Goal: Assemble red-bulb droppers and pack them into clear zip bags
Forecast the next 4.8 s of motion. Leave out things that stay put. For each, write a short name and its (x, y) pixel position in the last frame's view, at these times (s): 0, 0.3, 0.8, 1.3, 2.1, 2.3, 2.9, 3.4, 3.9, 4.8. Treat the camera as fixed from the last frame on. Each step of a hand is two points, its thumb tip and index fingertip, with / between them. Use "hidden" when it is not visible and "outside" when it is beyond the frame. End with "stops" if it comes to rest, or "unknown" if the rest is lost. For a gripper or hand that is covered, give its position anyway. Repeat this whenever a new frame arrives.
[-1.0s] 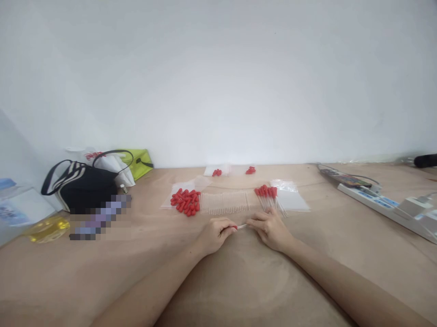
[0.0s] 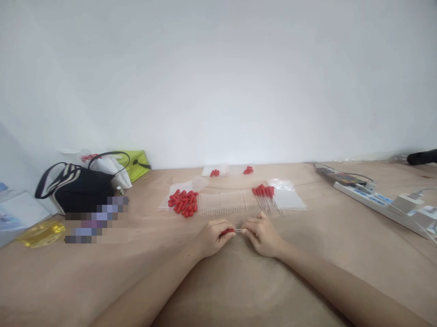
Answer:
red rubber bulb: (228, 232) (230, 225) (231, 216) (252, 190) hidden hidden hidden hidden hidden hidden
clear glass dropper tube: (242, 231) (241, 226) (245, 222) (257, 200) hidden hidden hidden hidden hidden hidden
red rubber bulb: hidden hidden hidden hidden hidden (187, 209) (226, 221) (228, 224) (229, 219) (230, 231)
clear glass dropper tube: hidden hidden hidden hidden hidden hidden (253, 211) (247, 217) (245, 221) (245, 230)
left hand: (233, 233)/(235, 235) (232, 228)/(238, 225) (227, 222)/(228, 209) (210, 212)/(209, 206) (196, 207)/(190, 207) (193, 206)/(188, 208) (221, 221)/(222, 222) (230, 223)/(234, 224) (231, 222)/(233, 221) (235, 233)/(237, 233)
right hand: (244, 229)/(243, 236) (243, 226)/(243, 235) (249, 224)/(245, 226) (255, 197)/(255, 197) (248, 200)/(249, 203) (249, 202)/(248, 204) (265, 217)/(255, 211) (254, 221)/(249, 222) (251, 225)/(244, 225) (249, 230)/(245, 234)

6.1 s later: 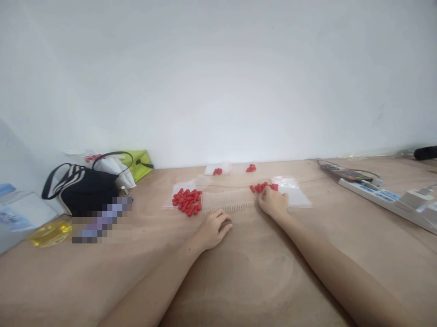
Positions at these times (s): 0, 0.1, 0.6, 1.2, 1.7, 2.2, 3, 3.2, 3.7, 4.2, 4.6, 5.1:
red rubber bulb: hidden hidden (193, 210) (206, 202) (235, 229) (236, 222) (233, 228) (234, 229) (234, 230) (232, 222) (256, 188) (255, 190)
clear glass dropper tube: hidden hidden hidden (246, 199) (261, 212) (252, 221) (249, 227) (250, 228) (248, 229) (246, 225) (262, 198) hidden
left hand: (231, 226)/(233, 224) (230, 225)/(231, 222) (199, 212)/(193, 210) (204, 207)/(203, 209) (234, 232)/(233, 225) (235, 224)/(234, 225) (237, 229)/(240, 233) (238, 230)/(240, 233) (239, 231)/(240, 233) (235, 225)/(237, 221) (224, 223)/(225, 221) (219, 218)/(219, 213)
right hand: (263, 195)/(264, 197) (260, 194)/(261, 197) (249, 199)/(250, 196) (253, 199)/(251, 195) (269, 216)/(263, 217) (261, 224)/(255, 224) (256, 227)/(250, 231) (256, 227)/(251, 230) (250, 228)/(246, 232) (251, 226)/(246, 228) (257, 193)/(260, 195) (256, 195)/(257, 199)

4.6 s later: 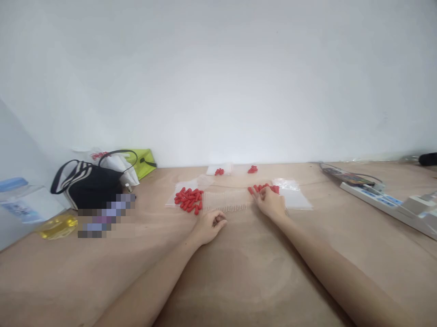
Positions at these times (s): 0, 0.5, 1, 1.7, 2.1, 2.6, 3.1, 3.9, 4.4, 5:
red rubber bulb: hidden hidden (198, 206) (216, 210) (233, 220) (233, 220) (234, 227) (233, 229) (233, 228) (260, 186)
clear glass dropper tube: hidden hidden hidden (252, 201) (251, 218) (247, 221) (248, 227) (246, 228) (246, 229) (265, 196)
left hand: (224, 222)/(226, 221) (220, 217)/(220, 213) (199, 210)/(197, 210) (216, 211)/(220, 210) (235, 223)/(237, 222) (236, 222)/(239, 223) (238, 228)/(241, 231) (239, 231)/(239, 231) (237, 232)/(236, 233) (226, 223)/(227, 218)
right hand: (258, 194)/(260, 196) (257, 196)/(258, 200) (247, 199)/(248, 197) (258, 207)/(253, 206) (258, 222)/(252, 223) (253, 225)/(247, 227) (253, 226)/(251, 231) (248, 228)/(246, 233) (250, 229)/(249, 231) (262, 195)/(262, 194)

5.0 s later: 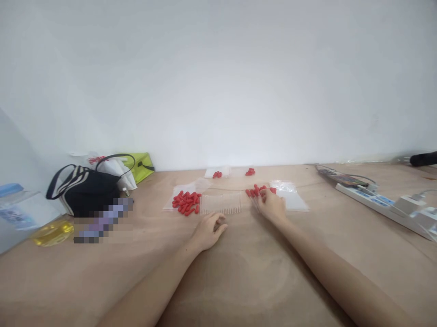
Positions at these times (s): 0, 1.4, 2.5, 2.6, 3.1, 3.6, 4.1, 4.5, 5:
red rubber bulb: hidden (206, 206) (230, 224) (231, 226) (231, 232) (231, 235) (242, 202) (258, 190) hidden
clear glass dropper tube: hidden (241, 199) (245, 225) (245, 227) (245, 232) (244, 235) (253, 211) (263, 200) hidden
left hand: (224, 226)/(226, 222) (207, 208)/(205, 212) (233, 227)/(235, 228) (233, 228)/(236, 230) (236, 234)/(239, 237) (236, 237)/(238, 238) (221, 217)/(223, 206) (194, 209)/(191, 206) (191, 209)/(190, 210)
right hand: (260, 198)/(259, 197) (249, 203)/(247, 202) (253, 228)/(246, 229) (253, 229)/(246, 230) (254, 231)/(248, 234) (248, 233)/(245, 238) (256, 214)/(253, 214) (264, 197)/(264, 195) (244, 199)/(246, 204)

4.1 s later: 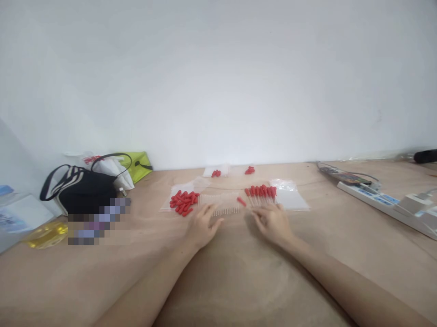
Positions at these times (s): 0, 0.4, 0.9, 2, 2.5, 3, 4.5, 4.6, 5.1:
red rubber bulb: (241, 202) (258, 189) hidden hidden hidden hidden hidden hidden hidden
clear glass dropper tube: (253, 211) (262, 199) hidden hidden hidden hidden hidden hidden hidden
red rubber bulb: hidden (187, 208) (187, 208) (228, 223) (228, 223) (228, 232) (251, 188) (251, 189) hidden
clear glass dropper tube: hidden hidden hidden (246, 222) (241, 224) (242, 230) (256, 198) (256, 199) hidden
left hand: (220, 218)/(221, 206) (192, 209)/(189, 205) (189, 209)/(188, 210) (227, 224)/(232, 227) (229, 226)/(232, 228) (233, 232)/(235, 236) (225, 230)/(227, 226) (225, 230)/(227, 226) (216, 218)/(215, 221)
right hand: (255, 214)/(252, 214) (263, 196)/(264, 195) (244, 199)/(245, 204) (253, 226)/(246, 226) (247, 228)/(241, 228) (249, 228)/(244, 231) (255, 196)/(254, 197) (254, 197)/(253, 198) (244, 201)/(245, 201)

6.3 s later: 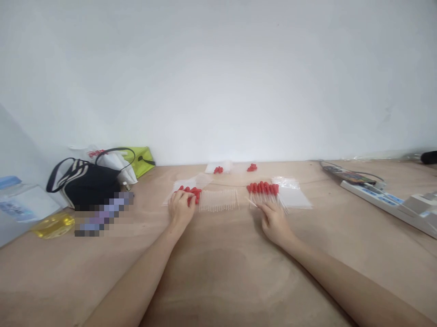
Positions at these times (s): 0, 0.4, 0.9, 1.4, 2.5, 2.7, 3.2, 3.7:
red rubber bulb: (190, 199) (222, 223) (232, 216) (233, 217) (230, 229) (231, 230) (250, 189) (248, 188)
clear glass dropper tube: (256, 205) (255, 210) (251, 215) (248, 217) (245, 228) (245, 229) (254, 200) hidden
left hand: (194, 198)/(195, 199) (223, 226)/(229, 219) (231, 216)/(227, 215) (235, 218)/(234, 215) (236, 231)/(239, 232) (236, 232)/(239, 231) (201, 204)/(198, 200) (199, 201)/(194, 203)
right hand: (264, 213)/(255, 207) (265, 215)/(259, 217) (258, 218)/(251, 217) (255, 220)/(249, 222) (252, 228)/(246, 232) (250, 229)/(244, 233) (254, 200)/(252, 204) (250, 197)/(251, 196)

